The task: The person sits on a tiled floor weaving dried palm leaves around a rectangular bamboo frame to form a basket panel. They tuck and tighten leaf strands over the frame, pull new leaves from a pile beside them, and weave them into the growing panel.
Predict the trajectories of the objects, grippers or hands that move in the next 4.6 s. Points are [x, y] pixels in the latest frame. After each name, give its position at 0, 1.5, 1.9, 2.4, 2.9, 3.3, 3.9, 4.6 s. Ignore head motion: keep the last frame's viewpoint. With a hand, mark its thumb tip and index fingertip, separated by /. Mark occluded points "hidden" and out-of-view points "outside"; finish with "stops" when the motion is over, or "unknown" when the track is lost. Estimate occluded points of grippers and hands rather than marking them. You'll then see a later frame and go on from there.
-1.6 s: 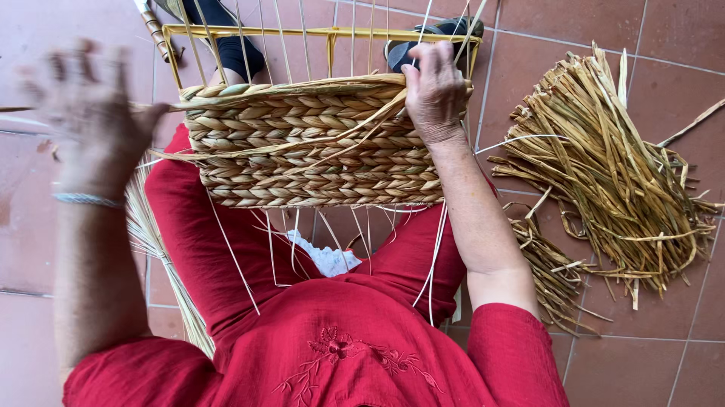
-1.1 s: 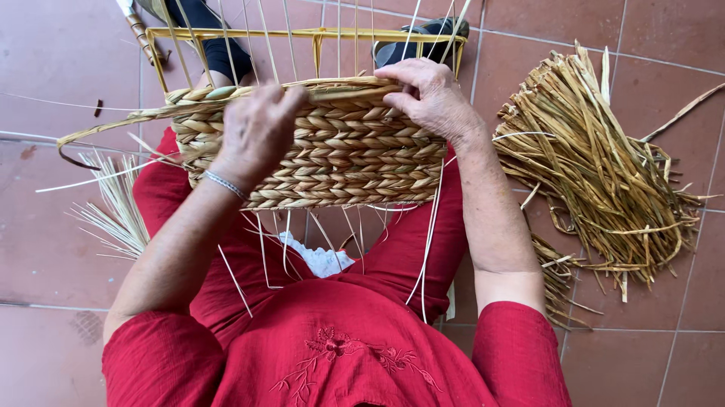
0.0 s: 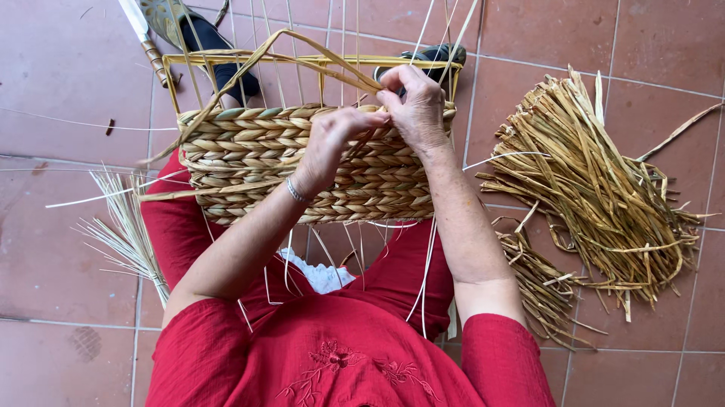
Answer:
woven basket panel on yellow frame: [317, 156] [306, 152] [309, 153] [306, 152] [326, 161] [327, 163] [332, 162] [334, 163]
left hand: [361, 119]/[380, 119] [190, 109]/[171, 119] [184, 96]/[167, 112] [173, 94]/[161, 119] [203, 121]/[175, 107] [327, 192]/[312, 153] [277, 148]/[262, 143] [360, 109]/[362, 107]
right hand: [383, 93]/[388, 82] [435, 89]/[432, 96] [441, 144]/[437, 135] [432, 141]/[431, 149] [443, 145]/[453, 150] [389, 112]/[396, 96] [374, 102]/[365, 94] [379, 104]/[380, 99]

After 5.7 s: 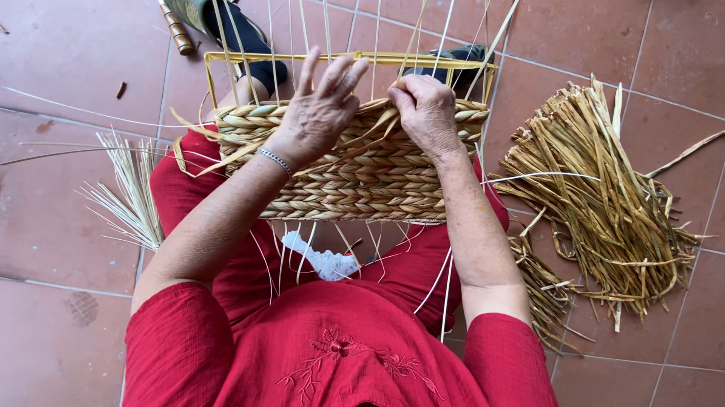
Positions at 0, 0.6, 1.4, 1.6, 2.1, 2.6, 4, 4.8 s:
woven basket panel on yellow frame: [351, 153] [354, 152] [363, 150] [366, 150] [375, 137] [380, 126] [370, 138] [359, 147]
left hand: [339, 116]/[340, 107] [233, 116]/[206, 107] [149, 116]/[122, 83] [245, 169]/[232, 166] [247, 158]/[243, 150] [256, 123]/[285, 128] [240, 94]/[233, 78] [260, 122]/[250, 114]
right hand: [392, 90]/[395, 92] [394, 84]/[399, 83] [413, 78]/[425, 60] [510, 74]/[527, 66] [525, 94]/[500, 100] [536, 91]/[511, 101] [487, 85]/[475, 96] [489, 98]/[488, 102]

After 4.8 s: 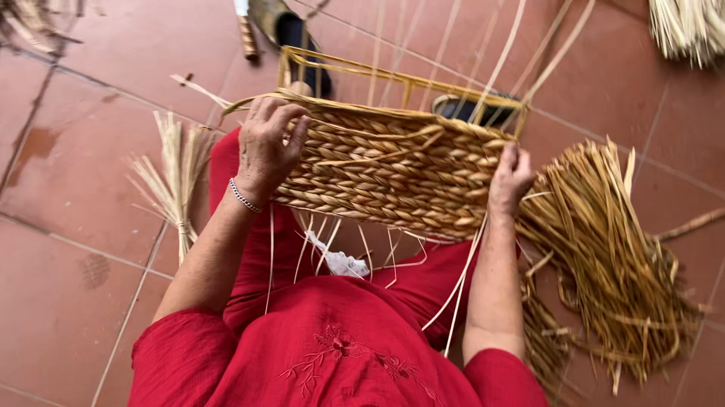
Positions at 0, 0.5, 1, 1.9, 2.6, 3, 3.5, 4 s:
woven basket panel on yellow frame: [387, 161] [383, 163] [384, 161] [380, 161] [341, 158] [311, 153] [294, 150] hidden
single dried palm leaf strand: hidden hidden hidden hidden hidden hidden [540, 214] [587, 214]
left hand: [308, 120]/[300, 112] [350, 137]/[345, 134] [387, 136]/[408, 126] [398, 136]/[407, 109] [274, 100]/[263, 101] [209, 72]/[208, 79] [195, 66]/[196, 76] unknown
right hand: [512, 139]/[510, 142] [432, 136]/[424, 105] [423, 116]/[424, 112] [419, 113]/[417, 113] [415, 106]/[421, 95] unknown

